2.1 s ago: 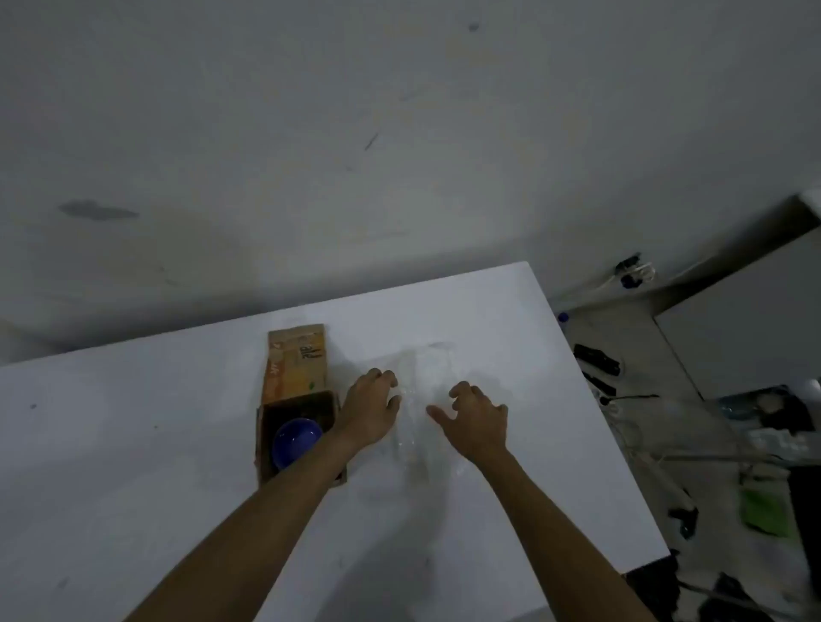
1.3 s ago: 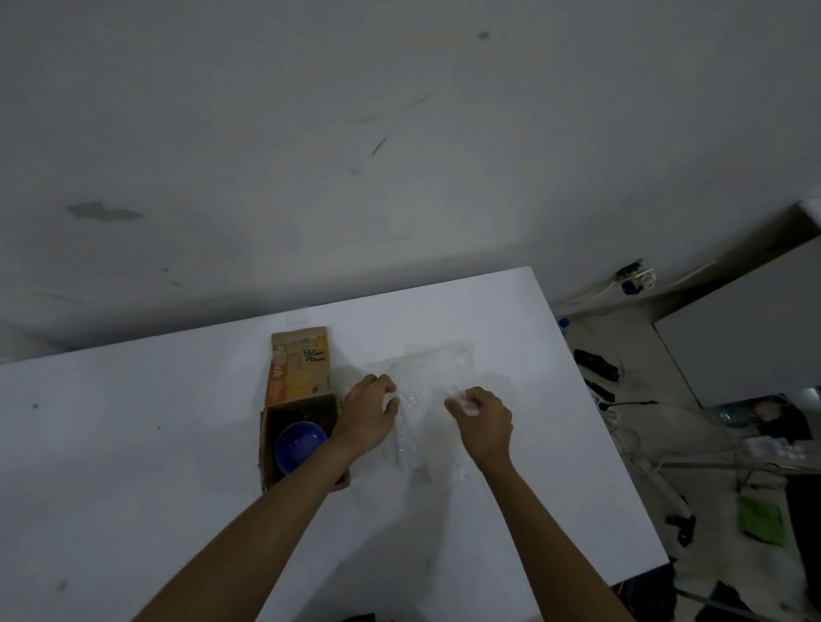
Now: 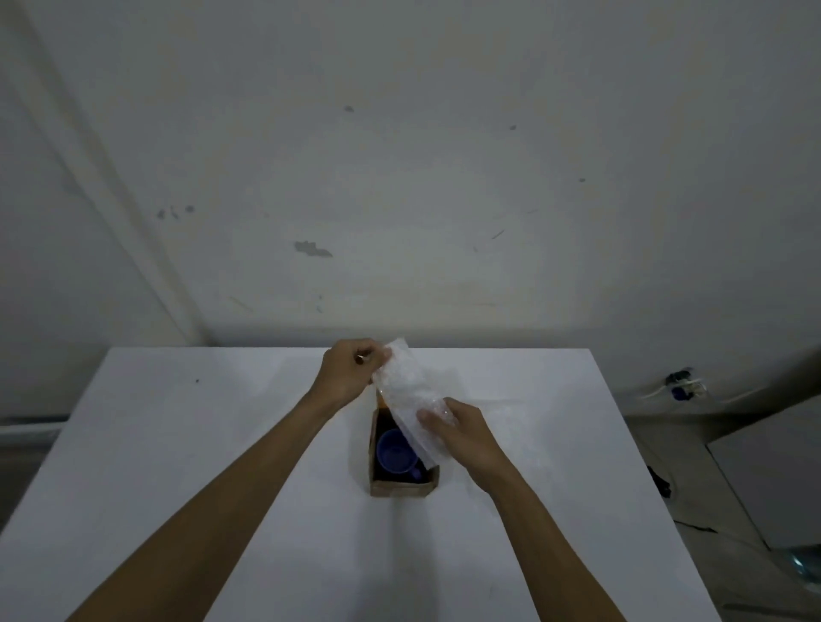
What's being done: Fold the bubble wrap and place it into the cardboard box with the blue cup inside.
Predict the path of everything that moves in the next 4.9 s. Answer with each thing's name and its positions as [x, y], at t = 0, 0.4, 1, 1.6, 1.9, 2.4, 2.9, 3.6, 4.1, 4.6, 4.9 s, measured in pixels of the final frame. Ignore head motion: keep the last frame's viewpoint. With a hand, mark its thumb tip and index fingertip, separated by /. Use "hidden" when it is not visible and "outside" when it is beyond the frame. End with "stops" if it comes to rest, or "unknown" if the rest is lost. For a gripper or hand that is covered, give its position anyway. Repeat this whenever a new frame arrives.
clear bubble wrap sheet: [413, 400] [403, 408] [406, 408] [387, 425] [387, 425] [388, 425] [389, 426] [396, 424] stops
left hand: [387, 356]/[387, 365] [393, 405]/[388, 399] [392, 396]/[389, 390] [378, 457]/[372, 436] [377, 453]/[374, 430] [375, 455]/[375, 432] [377, 457]/[375, 431] [422, 481]/[391, 427] [420, 484]/[391, 426] [423, 489]/[396, 430] [403, 437]/[373, 404]
right hand: [421, 411]/[423, 415] [413, 391]/[405, 402] [409, 393]/[408, 393] [395, 428]/[394, 413] [396, 453]/[390, 431] [401, 449]/[396, 434] [417, 455]/[411, 432] [492, 435]/[508, 423] [505, 445]/[520, 442] [526, 438]/[524, 437] [510, 409]/[504, 412]

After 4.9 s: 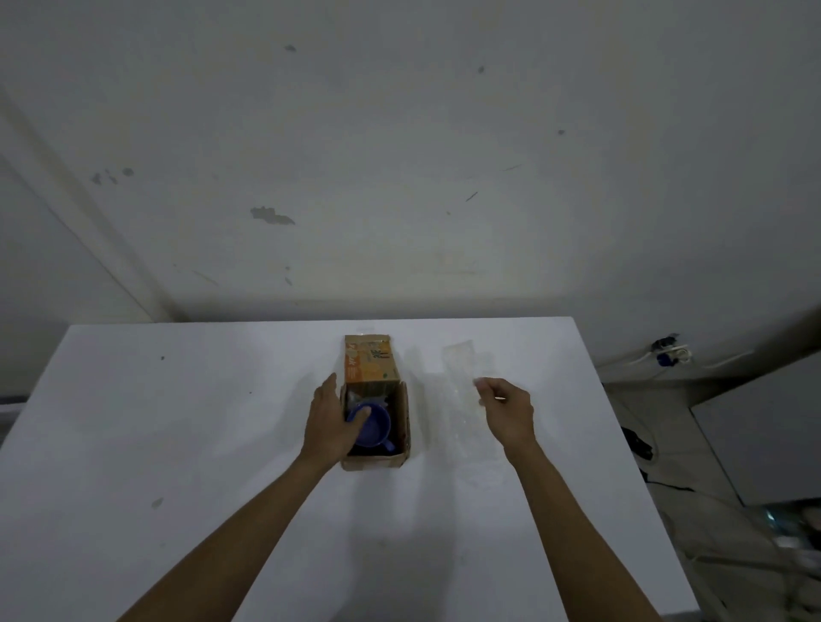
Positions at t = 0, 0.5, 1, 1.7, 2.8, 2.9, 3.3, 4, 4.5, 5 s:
clear bubble wrap sheet: [464, 398] [405, 366] [385, 364] [375, 386] [369, 382] [370, 380] [381, 398] [386, 417] [389, 420] [387, 410]
left hand: [369, 412]/[339, 379] [401, 370]/[391, 355] [373, 375]/[377, 381] [353, 358]/[347, 372] [350, 375]/[349, 368] [355, 371]/[353, 365] [360, 380]/[354, 363] [349, 451]/[346, 418] [350, 451]/[349, 416] [352, 450]/[354, 408]
right hand: [481, 381]/[475, 384] [427, 342]/[416, 340] [396, 350]/[389, 343] [394, 358]/[390, 350] [371, 386]/[378, 375] [373, 384]/[379, 376] [386, 384]/[393, 380] [386, 425]/[390, 396] [393, 439]/[393, 418] [392, 454]/[393, 424]

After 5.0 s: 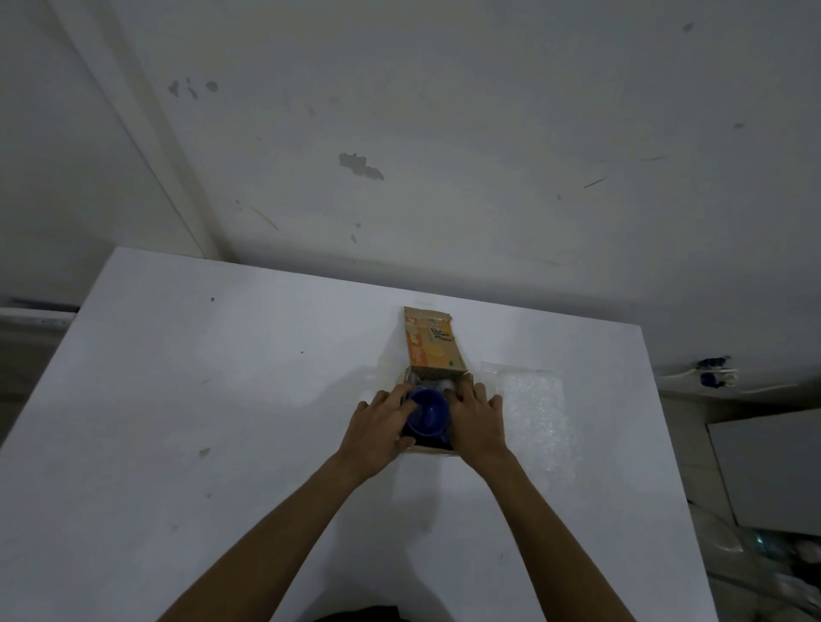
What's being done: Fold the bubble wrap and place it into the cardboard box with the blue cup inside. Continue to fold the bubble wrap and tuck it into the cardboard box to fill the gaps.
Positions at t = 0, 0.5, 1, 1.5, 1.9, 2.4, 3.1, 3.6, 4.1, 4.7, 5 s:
clear bubble wrap sheet: [534, 421] [534, 421] [534, 421] [534, 421] [534, 421] [553, 409] [511, 396] [499, 382] [476, 422] [485, 431] [478, 424]
left hand: [414, 439]/[420, 396] [446, 444]/[422, 380] [452, 445]/[424, 379] [464, 449]/[434, 381] [465, 448]/[439, 381] [462, 445]/[433, 387] [496, 407]/[490, 387] [477, 399]/[479, 390] [459, 388]/[463, 394] [477, 421]/[472, 385] [458, 420]/[456, 395]
right hand: [449, 447]/[453, 415] [447, 437]/[465, 396] [442, 444]/[461, 400] [530, 416]/[544, 406] [532, 422]/[545, 416] [565, 411]/[563, 419] [540, 385]/[545, 359] [523, 367]/[517, 352] [517, 410]/[499, 403] [498, 413]/[500, 393] [498, 407]/[500, 398]

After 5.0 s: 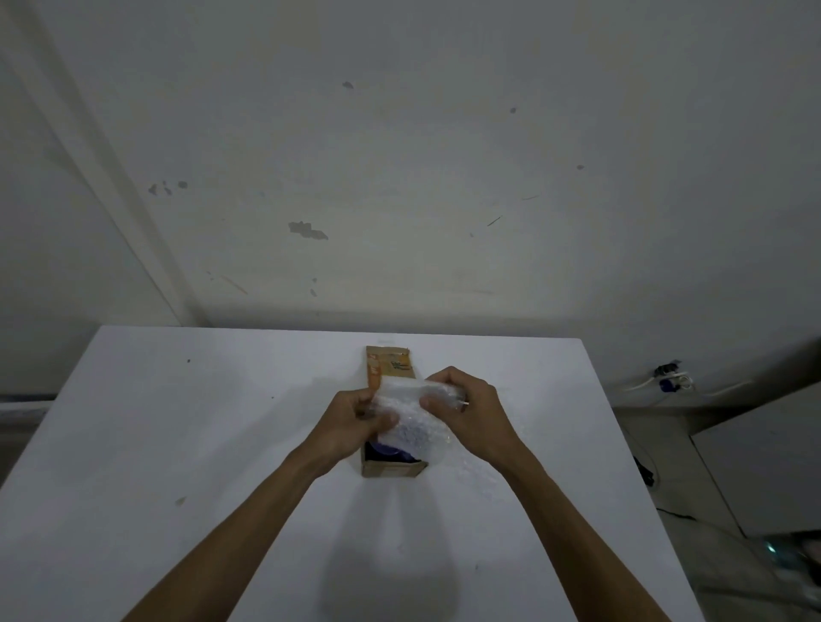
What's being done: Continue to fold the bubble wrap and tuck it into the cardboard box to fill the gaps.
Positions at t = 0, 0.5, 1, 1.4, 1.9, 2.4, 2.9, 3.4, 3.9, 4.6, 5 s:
clear bubble wrap sheet: [413, 417] [400, 409] [394, 414] [403, 423] [402, 421] [394, 416] [378, 446] [374, 454] [379, 454] [370, 449] [371, 453]
left hand: [398, 417]/[397, 399] [382, 393]/[393, 388] [389, 399]/[392, 393] [392, 407]/[386, 399] [389, 437]/[391, 408] [379, 418]/[379, 402] [387, 465]/[366, 431] [383, 464]/[366, 430] stops
right hand: [426, 399]/[428, 391] [424, 424]/[416, 403] [414, 420]/[416, 401] [403, 439]/[405, 411] [410, 438]/[410, 420] [397, 429]/[401, 414] [386, 447]/[391, 448] [385, 453]/[385, 444] [412, 466]/[408, 455] [373, 449]/[379, 452] [368, 447]/[383, 451]

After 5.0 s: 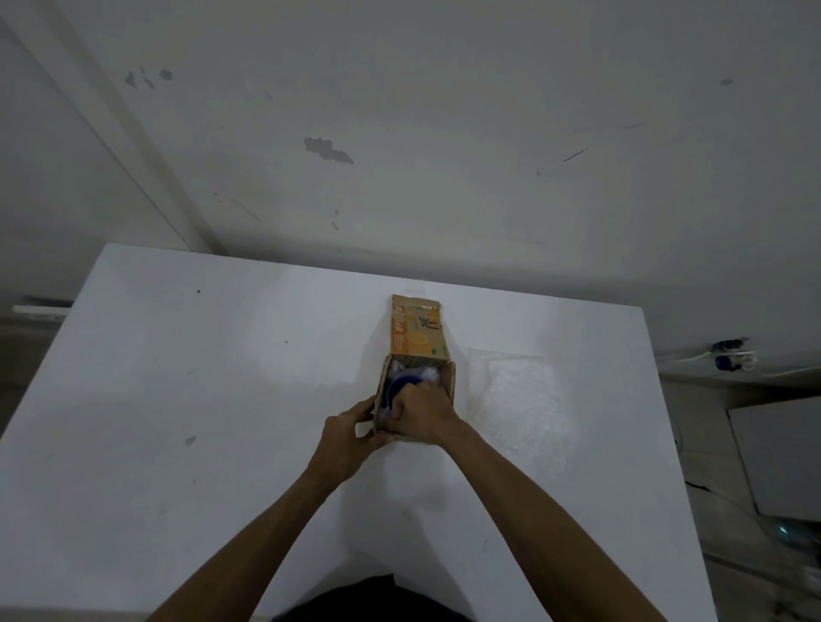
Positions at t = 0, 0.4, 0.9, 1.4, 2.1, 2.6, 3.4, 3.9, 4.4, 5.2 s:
clear bubble wrap sheet: [386, 421] [402, 429] [401, 427] [411, 428] stops
clear bubble wrap sheet: [521, 408] [521, 408] [521, 408] [521, 408] [521, 408] [519, 407] [453, 414] [421, 396] [445, 412] [430, 368]
left hand: [393, 437]/[383, 396] [394, 437]/[387, 399] [395, 436]/[387, 398] [426, 438]/[403, 373] [432, 437]/[405, 371] [436, 401]/[410, 362] [430, 385]/[427, 384] [410, 375]/[420, 371] [422, 403]/[426, 385] [418, 367]/[422, 349]
right hand: [383, 415]/[400, 419] [401, 421]/[405, 420] [424, 423]/[424, 410] [477, 383]/[480, 382] [520, 421]/[528, 413] [530, 405]/[543, 406] [462, 404]/[463, 389] [452, 410]/[444, 378] [455, 404]/[456, 386] [440, 380]/[449, 350]

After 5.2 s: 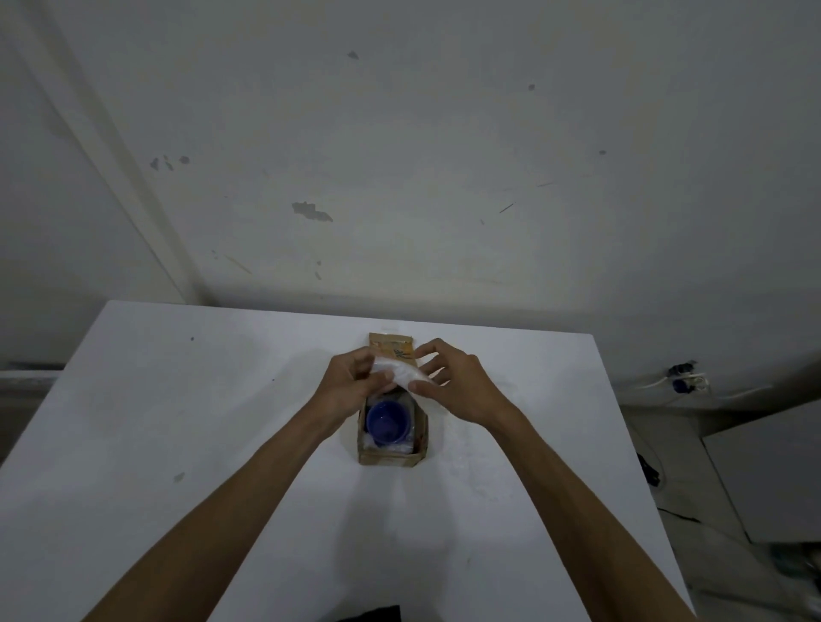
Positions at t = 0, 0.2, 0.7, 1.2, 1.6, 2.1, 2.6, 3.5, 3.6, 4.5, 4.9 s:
clear bubble wrap sheet: [399, 373] [398, 369] [387, 386] [385, 386] [388, 390] [373, 399] [379, 397] [388, 393] stops
left hand: [390, 377]/[393, 362] [393, 372]/[392, 361] [376, 393]/[370, 391] [380, 419]/[370, 397] [385, 425]/[372, 392] [367, 425]/[363, 399] [364, 425]/[366, 406] [370, 421]/[367, 400] [369, 421]/[366, 398] [368, 430]/[367, 398] [373, 427]/[368, 397]
right hand: [409, 385]/[416, 361] [406, 378]/[411, 371] [392, 388]/[399, 380] [396, 395]/[402, 387] [407, 419]/[410, 416] [385, 412]/[382, 399] [381, 412]/[377, 404] [410, 434]/[414, 423] [408, 433]/[412, 423] [409, 463]/[416, 423] [412, 422]/[412, 406]

